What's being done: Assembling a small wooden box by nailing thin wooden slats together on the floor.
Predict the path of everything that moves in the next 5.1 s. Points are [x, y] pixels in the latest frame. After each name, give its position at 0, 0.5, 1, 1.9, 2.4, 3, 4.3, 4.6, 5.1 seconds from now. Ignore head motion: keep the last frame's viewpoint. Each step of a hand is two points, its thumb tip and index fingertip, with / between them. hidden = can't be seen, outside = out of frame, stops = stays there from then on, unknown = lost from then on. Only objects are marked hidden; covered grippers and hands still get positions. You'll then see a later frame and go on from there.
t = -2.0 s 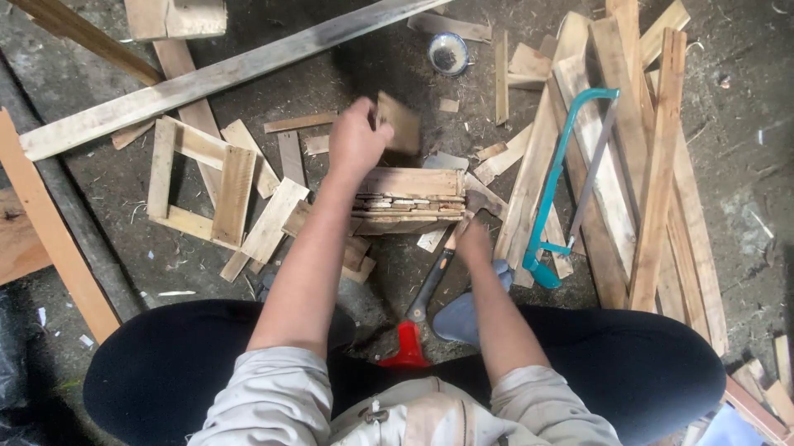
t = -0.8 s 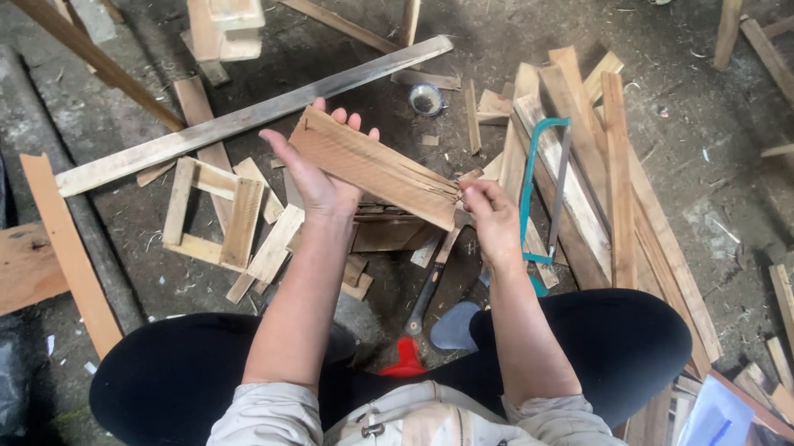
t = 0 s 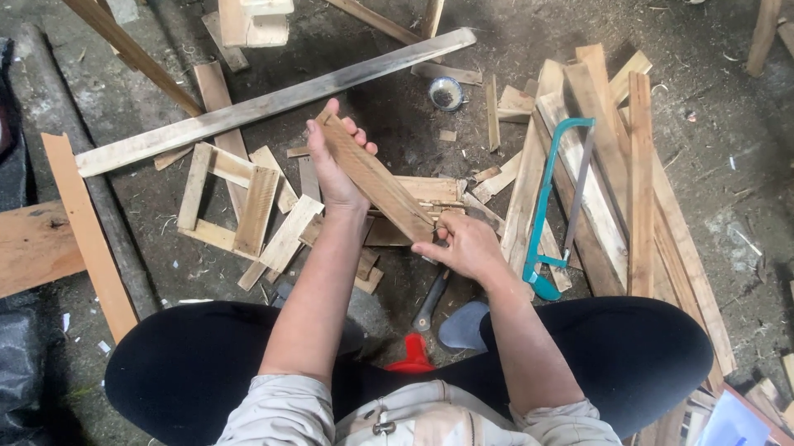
thin wooden board with a split end: [376, 180] [377, 187] [428, 160] [409, 191] [408, 197] [409, 191] [411, 197] [409, 197] [404, 199]
small box of wooden slats: [409, 208] [409, 208] [409, 208] [398, 221] [400, 225] [399, 223] [404, 224] [402, 226] [398, 227]
left hand: [303, 124]/[332, 100] [300, 124]/[325, 110] [335, 119]/[351, 125] [352, 176]/[350, 182] [354, 185]/[344, 194] [360, 177]/[350, 185] [359, 194]/[349, 197] [357, 194]/[348, 201] [350, 202]/[344, 202]
right hand: [417, 253]/[447, 241] [419, 251]/[444, 236] [500, 184]/[496, 184] [467, 202]/[470, 208] [469, 203]/[471, 208] [469, 198]/[470, 204] [471, 200]/[472, 205] [471, 200]/[470, 209] [465, 204]/[465, 209]

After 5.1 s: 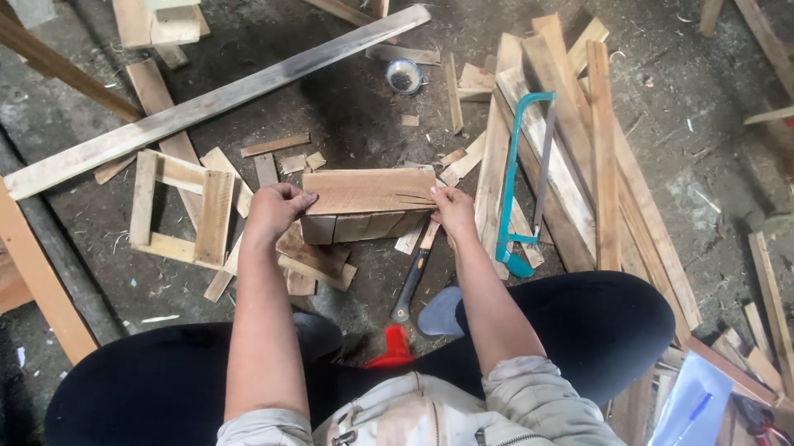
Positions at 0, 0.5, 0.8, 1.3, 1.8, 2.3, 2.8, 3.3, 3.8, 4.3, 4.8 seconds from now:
small box of wooden slats: [366, 221] [366, 221] [379, 222] [368, 213] [366, 213] [366, 213] [364, 211] [366, 214] [362, 214] [347, 216] [347, 205]
claw hammer: [417, 264] [417, 264] [417, 264] [423, 254] [439, 245] [489, 251] [481, 252] [486, 249] [480, 240] [392, 249] [366, 231]
left hand: [312, 200]/[306, 201] [313, 199]/[306, 202] [387, 182]/[359, 144] [397, 219]/[391, 168] [396, 219]/[388, 168] [395, 219]/[387, 168] [394, 218]/[386, 166] [392, 219]/[388, 170] [397, 196]/[392, 166] [401, 193]/[401, 170] [405, 196]/[404, 167]
right hand: [434, 190]/[435, 195] [432, 189]/[433, 192] [430, 191]/[430, 195] [448, 203]/[443, 223] [433, 227]/[444, 222] [480, 218]/[478, 221] [464, 223]/[463, 230] [464, 219]/[470, 220] [464, 212]/[465, 222] [368, 231]/[375, 219] [354, 218]/[351, 177]

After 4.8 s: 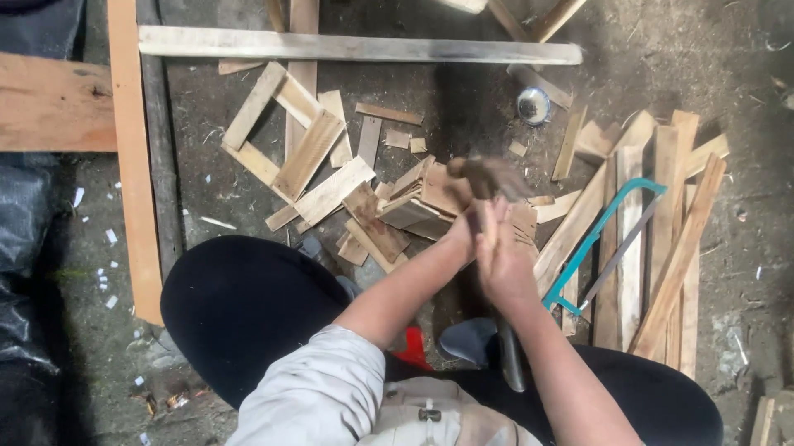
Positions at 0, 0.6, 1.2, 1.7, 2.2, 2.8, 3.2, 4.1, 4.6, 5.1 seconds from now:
thin wooden board with a split end: [478, 208] [471, 202] [473, 207] [469, 221] [474, 224] [518, 210] [525, 201] [490, 184] [481, 166] [421, 163]
small box of wooden slats: [434, 214] [445, 219] [456, 237] [457, 243] [465, 246] [528, 223] [584, 236] [512, 229] [511, 220] [466, 218]
claw hammer: [496, 260] [597, 285] [665, 394] [643, 382] [584, 332] [584, 341] [602, 348] [540, 336] [550, 339] [549, 341]
left hand: [493, 231]/[505, 204] [474, 244]/[495, 192] [464, 242]/[474, 191] [456, 251]/[484, 197] [459, 250]/[487, 200] [482, 239]/[525, 177] [500, 257]/[529, 170] [466, 240]/[486, 170] [461, 228]/[484, 157] [424, 196]/[431, 170]
right hand: [481, 241]/[494, 203] [565, 263]/[568, 257] [661, 361]/[637, 353] [631, 338]/[614, 332] [575, 294]/[565, 299] [587, 296]/[574, 304] [595, 301]/[586, 300] [533, 296]/[531, 290] [536, 302]/[538, 290] [533, 306]/[539, 288]

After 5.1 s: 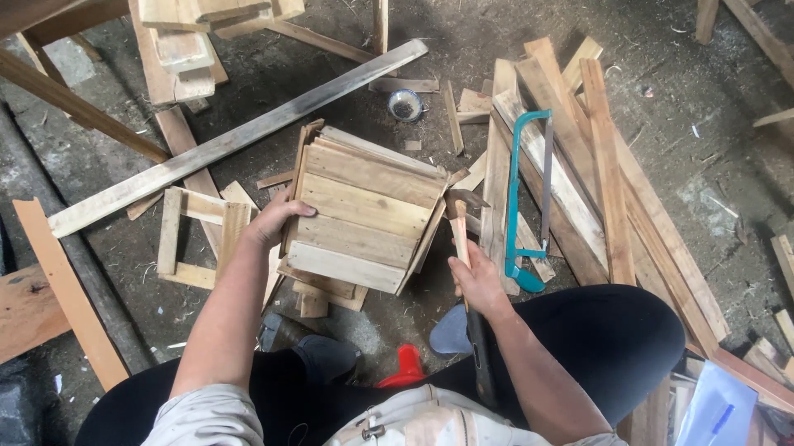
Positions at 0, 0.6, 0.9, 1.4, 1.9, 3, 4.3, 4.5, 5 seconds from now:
thin wooden board with a split end: [298, 186] [361, 171] [354, 197] [355, 200] [357, 188] [352, 183] [353, 194] stops
claw hammer: [469, 285] [442, 283] [410, 274] [429, 268] [451, 252] [448, 247] [445, 252] stops
left hand: [311, 213]/[315, 187] [357, 218]/[344, 157] [363, 231]/[349, 171] [366, 223]/[353, 181] [364, 216]/[352, 172] [357, 213]/[346, 165] [363, 220]/[354, 176] [362, 223]/[355, 179] [369, 225]/[357, 180]
right hand: [454, 261]/[456, 242] [426, 255]/[426, 251] [396, 254]/[397, 256] [433, 235]/[432, 236] [460, 216]/[455, 213] [444, 214]/[441, 202] [424, 219]/[439, 187] [417, 223]/[430, 188] [425, 220]/[440, 188]

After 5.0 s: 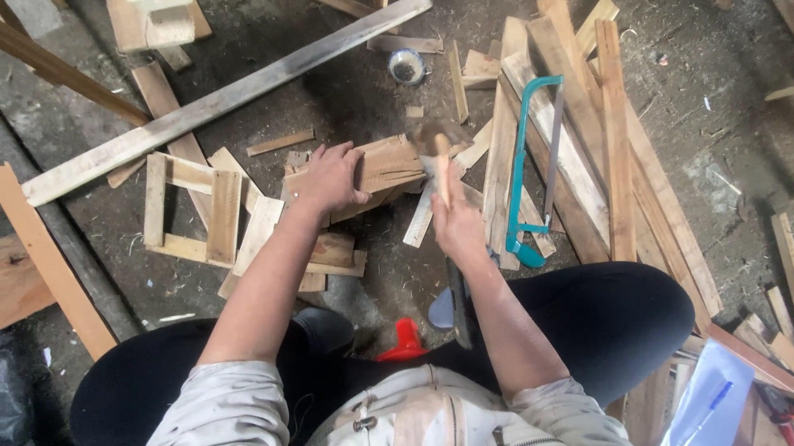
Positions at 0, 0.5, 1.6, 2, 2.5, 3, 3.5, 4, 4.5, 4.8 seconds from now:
thin wooden board with a split end: [356, 172] [356, 174] [349, 155] [357, 154] [403, 129] [402, 152] [430, 145] [439, 155] [435, 155] [432, 156]
small box of wooden slats: [359, 196] [360, 191] [348, 182] [355, 179] [378, 164] [345, 168] [373, 162] [382, 168] [380, 168] [374, 169]
claw hammer: [452, 232] [468, 213] [434, 233] [434, 237] [442, 241] [414, 257] [517, 212] [504, 202] [505, 212] [496, 209]
left hand: [372, 201]/[359, 153] [348, 220]/[344, 147] [305, 221]/[271, 156] [327, 213]/[288, 155] [365, 187]/[329, 136] [372, 196]/[333, 138] [395, 191]/[365, 131] [400, 196]/[375, 136] stops
right hand: [434, 197]/[450, 163] [464, 180]/[486, 154] [434, 200]/[437, 189] [434, 201]/[439, 188] [445, 205]/[450, 193] [419, 227]/[420, 222] [521, 175]/[519, 173] [497, 166]/[499, 154] [493, 188]/[492, 178] [496, 171]/[489, 165]

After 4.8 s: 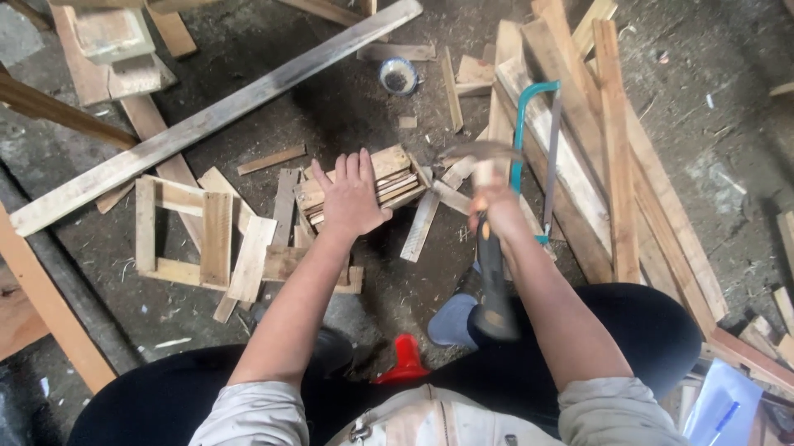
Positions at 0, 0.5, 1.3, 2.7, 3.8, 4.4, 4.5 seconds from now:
thin wooden board with a split end: [419, 172] [393, 172] [347, 183] [435, 150] [343, 207] [342, 178] [342, 180]
small box of wooden slats: [361, 188] [331, 193] [306, 204] [347, 205] [324, 228] [318, 210] [321, 211]
claw hammer: [486, 227] [486, 252] [445, 274] stops
left hand: [386, 213]/[361, 153] [352, 208]/[327, 147] [292, 228]/[283, 156] [349, 232]/[337, 165] [256, 182]/[271, 202] [281, 214]/[282, 197] [279, 212]/[284, 199]
right hand: [486, 185]/[480, 178] [477, 211]/[491, 179] [363, 214]/[333, 147] [433, 196]/[433, 123] [335, 237]/[299, 186] [337, 212]/[306, 159] [338, 216]/[311, 161]

